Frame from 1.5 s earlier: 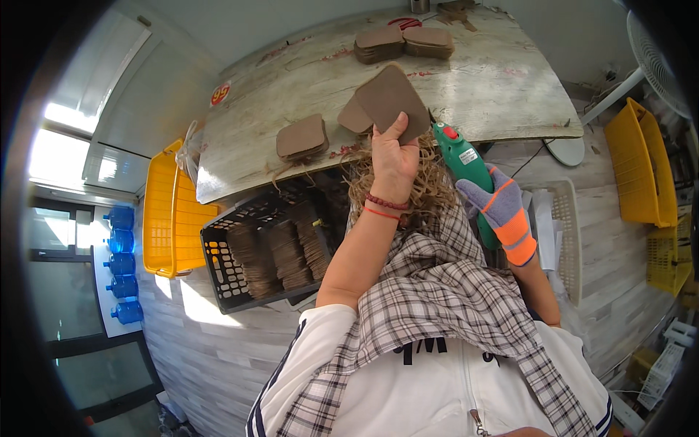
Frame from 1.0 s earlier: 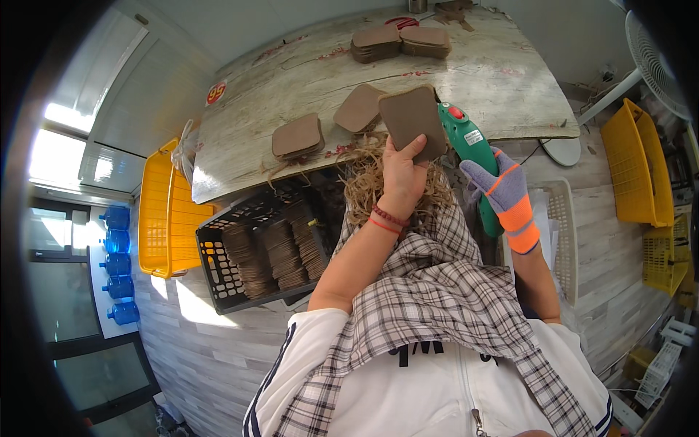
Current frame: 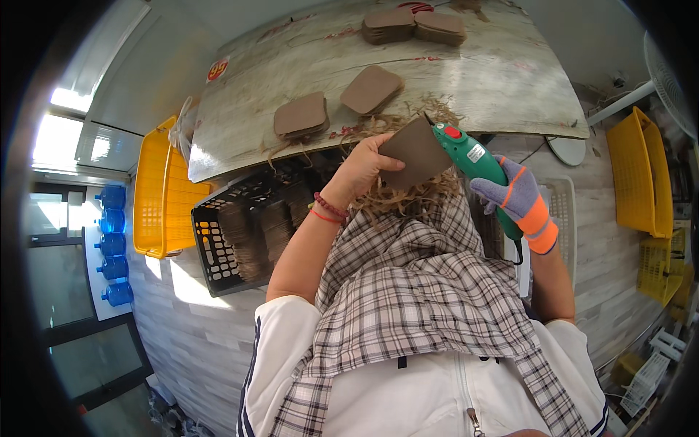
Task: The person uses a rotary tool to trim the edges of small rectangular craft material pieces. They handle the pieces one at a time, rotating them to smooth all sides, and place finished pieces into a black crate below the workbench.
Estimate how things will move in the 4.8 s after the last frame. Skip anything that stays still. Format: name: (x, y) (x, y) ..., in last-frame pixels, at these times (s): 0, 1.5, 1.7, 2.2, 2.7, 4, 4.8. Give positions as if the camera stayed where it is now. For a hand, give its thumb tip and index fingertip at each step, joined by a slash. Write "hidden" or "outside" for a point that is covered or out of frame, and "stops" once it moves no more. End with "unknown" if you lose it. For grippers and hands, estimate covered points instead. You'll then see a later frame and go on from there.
green electric trimming tool: (478, 164) (432, 160) (453, 157) (470, 170) (473, 159) (497, 156) (477, 162)
brown rounded rectangular piece: (415, 152) (384, 175) (301, 118) stops
brown rounded rectangular piece: (370, 88) (370, 88) (370, 88) (370, 88) (385, 78) (413, 114) (412, 151)
left hand: (404, 167)/(410, 142) (380, 155)/(383, 125) (293, 109)/(286, 95) (370, 102)/(351, 85) (385, 89)/(373, 81) (404, 132)/(401, 106) (400, 165)/(407, 141)
right hand: (473, 183)/(477, 170) (432, 180)/(436, 165) (448, 175)/(453, 160) (465, 185)/(471, 173) (466, 173)/(474, 164) (493, 179)/(496, 163) (472, 183)/(476, 165)

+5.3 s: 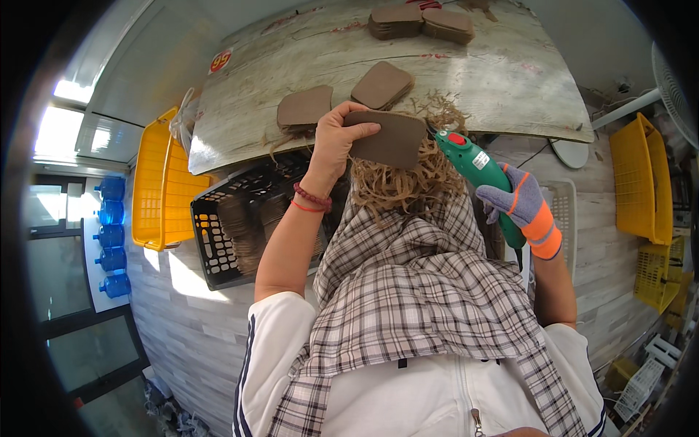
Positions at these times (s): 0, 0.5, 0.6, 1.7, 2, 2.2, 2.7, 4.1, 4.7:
green electric trimming tool: (482, 168) (475, 177) (472, 177) (466, 169) (464, 170) (460, 168) (461, 162) (483, 155) (476, 149)
brown rounded rectangular piece: (387, 139) (392, 149) (394, 153) (399, 166) (400, 165) (402, 169) (370, 117) (298, 106) (298, 106)
brown rounded rectangular piece: (381, 85) (381, 85) (381, 85) (381, 85) (381, 85) (381, 85) (381, 85) (394, 75) (405, 69)
left hand: (377, 127)/(371, 114) (389, 135)/(387, 122) (392, 139)/(392, 124) (400, 149)/(409, 94) (400, 150)/(412, 97) (403, 153)/(416, 103) (348, 113)/(343, 104) (392, 90)/(373, 91) (409, 87)/(396, 73)
right hand: (478, 191)/(480, 179) (473, 200)/(477, 183) (470, 201)/(475, 184) (462, 192)/(466, 177) (461, 194)/(463, 175) (455, 190)/(458, 174) (456, 181)/(462, 167) (476, 169)/(484, 162) (468, 167)/(474, 158)

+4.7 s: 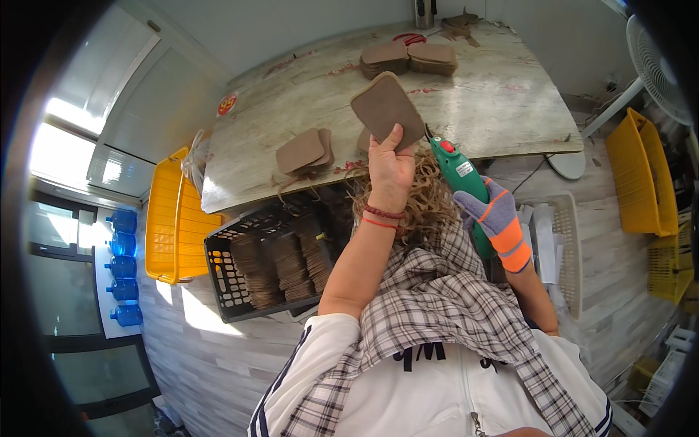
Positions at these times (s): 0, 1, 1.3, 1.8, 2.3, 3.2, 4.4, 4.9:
green electric trimming tool: (463, 177) (484, 180) (478, 195) (467, 190) (463, 203) (438, 195) (470, 184) (471, 176)
brown rounded rectangular piece: (388, 111) (405, 150) (404, 172) (401, 184) (381, 182) (385, 208) (299, 148) (299, 148)
brown rounded rectangular piece: (366, 140) (366, 140) (366, 140) (366, 140) (366, 140) (366, 140) (389, 117) (405, 114)
left hand: (397, 126)/(384, 113) (397, 165)/(395, 143) (395, 185)/(398, 160) (389, 190)/(390, 171) (373, 172)/(370, 161) (384, 195)/(388, 166) (388, 127)/(379, 122) (408, 128)/(395, 115)
right hand: (455, 195)/(463, 185) (480, 201)/(484, 188) (476, 217)/(479, 200) (465, 211)/(467, 198) (465, 223)/(466, 207) (438, 215)/(440, 199) (466, 200)/(472, 189) (463, 191)/(470, 184)

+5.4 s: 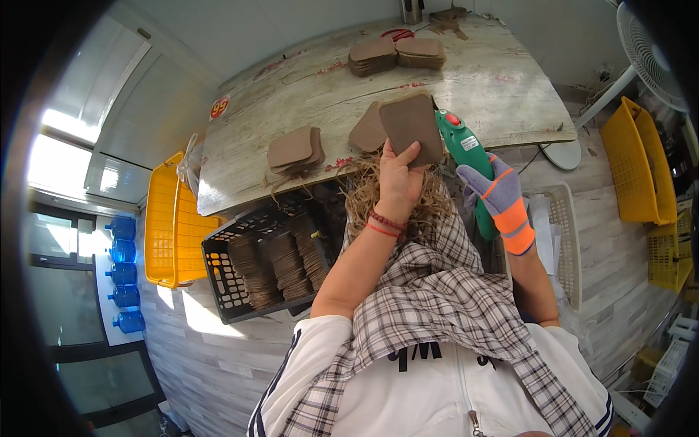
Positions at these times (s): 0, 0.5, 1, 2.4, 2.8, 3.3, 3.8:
green electric trimming tool: (469, 153) (476, 177) (460, 175) (440, 180) (453, 166) (451, 166) (474, 170)
brown rounded rectangular piece: (412, 129) (393, 146) (399, 169) (396, 194) (361, 122) (377, 120) (282, 137)
left hand: (417, 144)/(407, 127) (384, 160)/(384, 136) (386, 182)/(391, 158) (396, 176)/(402, 156) (366, 129)/(359, 123) (389, 129)/(374, 117) (273, 140)/(269, 129)
right hand: (460, 169)/(465, 165) (474, 199)/(478, 181) (458, 196)/(461, 183) (439, 199)/(444, 187) (447, 181)/(454, 174) (441, 181)/(451, 175) (468, 183)/(475, 175)

